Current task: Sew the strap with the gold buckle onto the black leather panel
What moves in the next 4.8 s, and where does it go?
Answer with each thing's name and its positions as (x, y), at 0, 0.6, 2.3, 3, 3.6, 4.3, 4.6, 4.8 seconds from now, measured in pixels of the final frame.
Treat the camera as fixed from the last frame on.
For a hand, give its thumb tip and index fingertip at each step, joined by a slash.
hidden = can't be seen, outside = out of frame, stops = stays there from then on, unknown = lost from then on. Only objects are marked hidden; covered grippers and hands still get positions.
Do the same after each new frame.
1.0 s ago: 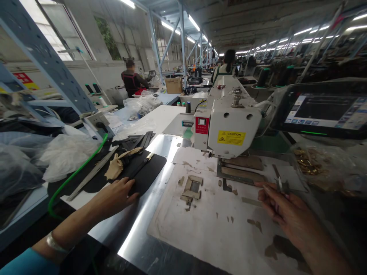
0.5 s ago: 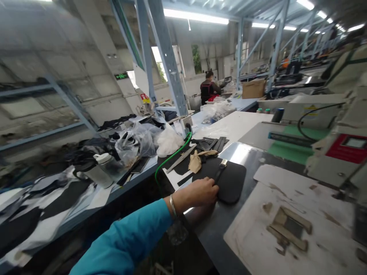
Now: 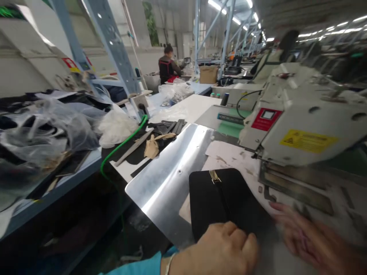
black leather panel with strap and gold buckle: (225, 206) (230, 215) (227, 214) stops
metal thread snips: hidden (287, 224) (257, 269) (244, 237) (242, 238) (241, 237) (242, 238) (255, 262)
left hand: (251, 251)/(250, 242) outside outside outside outside outside outside outside
right hand: (285, 219)/(274, 215) (269, 226)/(265, 212) (261, 256)/(249, 238) (253, 244)/(246, 234) (257, 244)/(245, 238) (259, 245)/(244, 239) (255, 246)/(246, 239) (247, 260)/(237, 223)

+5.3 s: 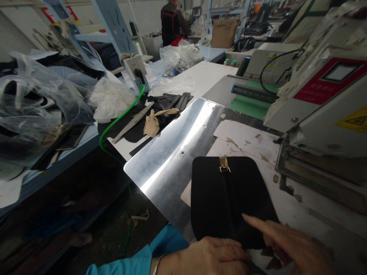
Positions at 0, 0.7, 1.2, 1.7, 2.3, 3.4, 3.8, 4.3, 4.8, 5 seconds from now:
black leather panel with strap and gold buckle: (232, 200) (233, 200) (234, 213) (315, 227) outside outside outside outside outside outside
metal thread snips: (278, 250) (295, 244) (310, 257) outside hidden hidden hidden hidden hidden hidden
left hand: outside (233, 249)/(238, 232) (227, 192)/(222, 168) (288, 222)/(269, 196) outside/(354, 265) outside/(357, 259) outside/(361, 259) outside/(366, 268) outside outside/(365, 270)
right hand: (251, 273)/(247, 225) (281, 237)/(288, 233) (289, 244)/(289, 254) outside/(352, 219) outside outside outside outside outside outside

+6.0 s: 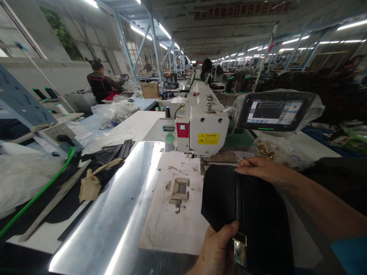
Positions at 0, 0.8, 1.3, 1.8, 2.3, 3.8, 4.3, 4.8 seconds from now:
left hand: (238, 222)/(239, 213) (239, 223)/(238, 211) (239, 223)/(237, 211) (242, 226)/(240, 216) (244, 228)/(239, 212) unknown
right hand: (235, 170)/(241, 175) (236, 168)/(242, 174) (237, 167)/(241, 173) (238, 168)/(243, 173) (239, 169)/(244, 174) (237, 175)/(242, 180) (232, 182)/(244, 186) (233, 182)/(238, 188)

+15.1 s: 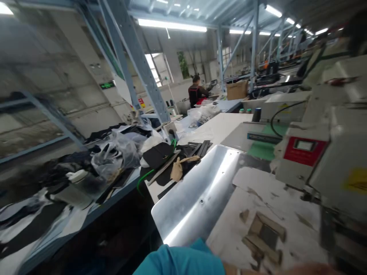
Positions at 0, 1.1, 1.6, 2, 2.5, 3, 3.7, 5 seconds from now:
black leather strap: hidden (210, 148) (211, 152) (303, 241) outside outside outside outside

